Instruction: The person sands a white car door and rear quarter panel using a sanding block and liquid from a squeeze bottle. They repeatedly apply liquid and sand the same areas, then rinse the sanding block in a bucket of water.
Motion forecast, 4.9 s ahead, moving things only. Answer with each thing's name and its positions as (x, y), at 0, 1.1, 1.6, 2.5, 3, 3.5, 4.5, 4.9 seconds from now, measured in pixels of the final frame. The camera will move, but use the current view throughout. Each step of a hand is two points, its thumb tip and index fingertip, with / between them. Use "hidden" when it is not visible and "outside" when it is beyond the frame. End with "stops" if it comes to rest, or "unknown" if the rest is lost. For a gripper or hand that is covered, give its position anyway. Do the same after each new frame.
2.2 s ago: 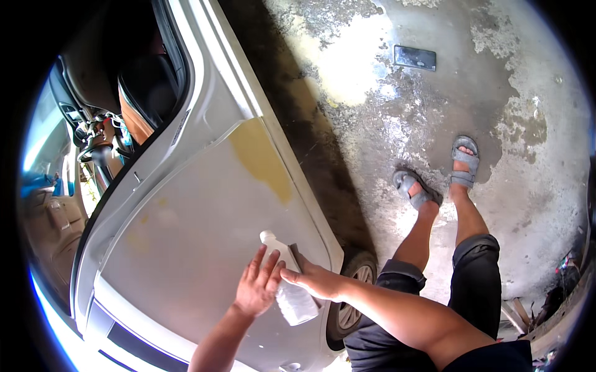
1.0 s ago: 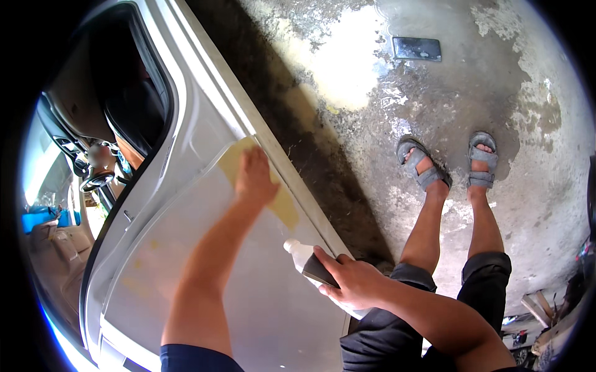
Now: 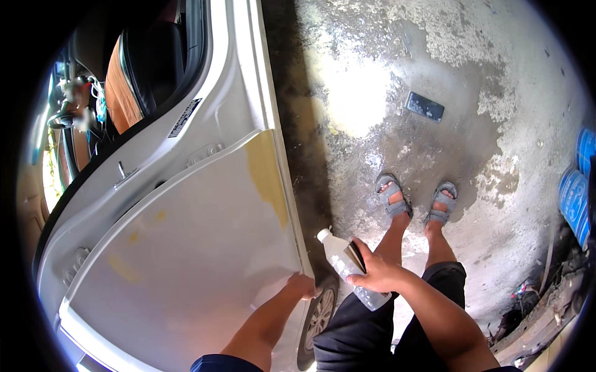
clear plastic water bottle: (354, 270) (318, 243) (308, 240) (287, 225) (285, 229) (283, 240) (270, 263) (270, 252)
dark sandpaper sheet: (356, 256) (287, 133) (282, 140) (278, 149) (261, 164) (252, 176) (262, 161) (241, 185)
white rear car door: (191, 270) (222, 233) stops
left hand: (319, 283)/(311, 272) (310, 241)/(326, 231) (297, 242)/(317, 229) (271, 227)/(299, 212) (267, 228)/(296, 215) (264, 229)/(296, 222) (251, 262)/(273, 244) (253, 253)/(277, 237)
right hand: (348, 278)/(357, 236) (288, 137)/(279, 126) (280, 145)/(272, 133) (279, 150)/(266, 139) (265, 158)/(249, 148) (262, 164)/(245, 153) (265, 159)/(254, 145) (251, 170)/(241, 158)

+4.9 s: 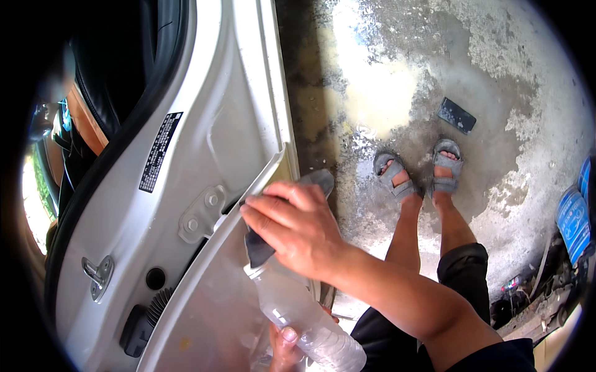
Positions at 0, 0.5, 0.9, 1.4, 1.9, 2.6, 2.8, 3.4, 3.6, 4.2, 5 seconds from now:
clear plastic water bottle: (305, 318) (307, 316) (310, 311) (312, 308) (315, 304) (312, 298) (314, 297) (315, 301) (310, 312) (285, 344) (294, 338)
dark sandpaper sheet: (260, 246) (277, 198) (296, 158) (291, 180) (299, 156) (299, 169) (296, 170) (290, 175) (268, 217) (259, 240) (287, 160)
left hand: (292, 332)/(305, 290) (294, 327)/(306, 286) (298, 321)/(309, 281) (302, 317)/(313, 284) (305, 310)/(313, 274) (302, 305)/(312, 272) (305, 305)/(313, 271) (306, 308)/(312, 272) (295, 318)/(305, 279) (266, 364)/(272, 316) (284, 346)/(284, 308)
right hand: (269, 220)/(254, 205) (285, 191)/(273, 181) (303, 161)/(287, 150) (301, 171)/(284, 162) (300, 164)/(285, 151) (299, 179)/(286, 148) (299, 180)/(285, 150) (299, 185)/(278, 152) (278, 231)/(262, 183) (267, 238)/(251, 196) (295, 177)/(284, 143)

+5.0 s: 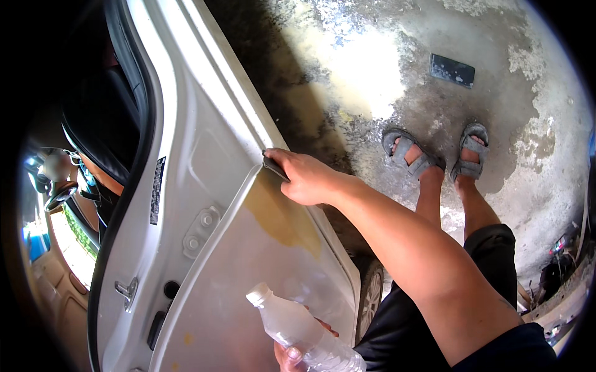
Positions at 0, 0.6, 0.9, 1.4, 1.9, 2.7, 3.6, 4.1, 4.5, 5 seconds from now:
clear plastic water bottle: (305, 337) (330, 315) (343, 296) (345, 284) (339, 288) (359, 285) (369, 302) (371, 313) (371, 314) (401, 318)
dark sandpaper sheet: (276, 168) (328, 282) (346, 293) (353, 289) (346, 291) (361, 286) (370, 301) (372, 312) (374, 313) (397, 313)
left hand: (291, 344)/(299, 308) (311, 312)/(314, 286) (302, 294)/(273, 273) (279, 203)/(264, 165) (275, 219)/(253, 178) (298, 225)/(285, 187) (307, 272)/(303, 239) (308, 263)/(296, 230) (293, 225)/(278, 189) (333, 283)/(325, 259)
right hand: (286, 183)/(270, 153) (335, 315)/(322, 267) (348, 314)/(343, 268) (358, 307)/(351, 263) (354, 309)/(344, 270) (367, 302)/(360, 267) (377, 316)/(373, 282) (376, 328)/(373, 294) (378, 330)/(375, 297) (399, 328)/(399, 297)

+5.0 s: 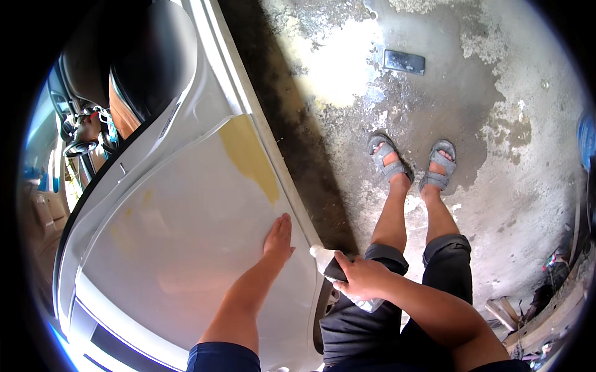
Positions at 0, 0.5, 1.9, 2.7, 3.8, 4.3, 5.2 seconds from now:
clear plastic water bottle: (341, 275) (334, 242) hidden hidden hidden hidden (353, 125)
dark sandpaper sheet: (336, 269) (345, 247) (361, 115) (342, 122) (334, 146) (331, 148) (371, 174)
green and black sanding block: (404, 62) (404, 62) (399, 62) (407, 23) (352, 129) (347, 131) (384, 163)
left hand: (293, 250)/(289, 225) (303, 214)/(308, 202) (350, 115)/(357, 113) (330, 123)/(341, 117) (328, 142)/(348, 127) (324, 146)/(346, 131) (390, 173)/(395, 179)
right hand: (336, 284)/(341, 253) (345, 266)/(337, 221) (407, 76)/(408, 64) (418, 15)/(409, 21) (364, 128)/(364, 107) (356, 131)/(356, 105) (393, 183)/(384, 154)

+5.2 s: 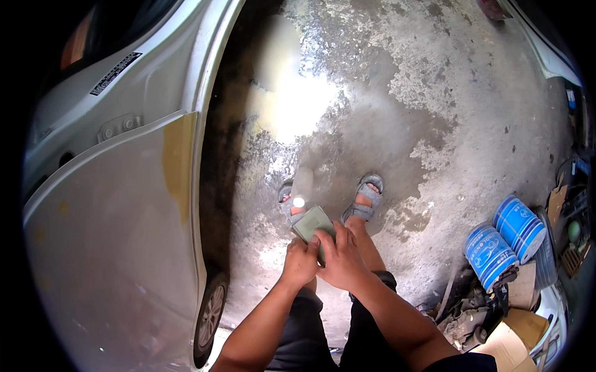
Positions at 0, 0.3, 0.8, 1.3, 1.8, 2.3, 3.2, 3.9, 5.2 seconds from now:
clear plastic water bottle: (303, 185) (307, 184) (302, 197) (217, 356) outside outside outside outside outside
dark sandpaper sheet: (298, 232) (350, 231) (375, 228) (300, 353) outside outside hidden hidden hidden
green and black sanding block: (316, 230) (351, 231) (375, 228) (300, 353) outside outside outside outside outside
left hand: (315, 237)/(312, 239) (294, 196)/(297, 208) (294, 192)/(313, 198) (214, 348)/(226, 334) outside outside stops
right hand: (319, 250)/(323, 227) (349, 230)/(349, 219) (395, 217)/(369, 214) (284, 360)/(283, 332) outside outside outside outside outside

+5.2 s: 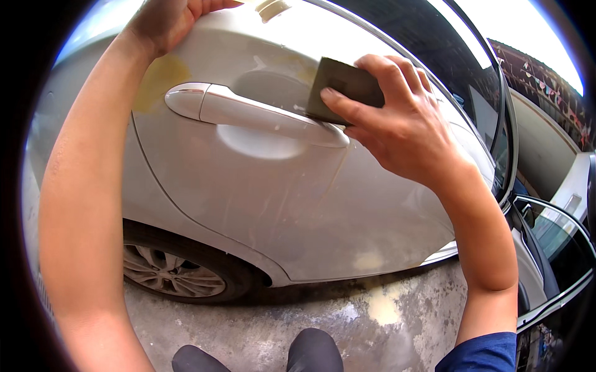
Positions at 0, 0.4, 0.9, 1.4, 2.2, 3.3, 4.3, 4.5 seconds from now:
clear plastic water bottle: (265, 7) (273, 9) (271, 10) (272, 1) outside outside (268, 7) hidden
green and black sanding block: (346, 93) (350, 91) (342, 74) (367, 95) (285, 43) (312, 49) (349, 101) (389, 131)
right hand: (356, 120)/(330, 102) (354, 115)/(329, 95) (355, 114)/(333, 85) (364, 123)/(347, 94) (304, 83)/(280, 53) (327, 93)/(304, 61) (360, 140)/(344, 109) (378, 155)/(369, 128)

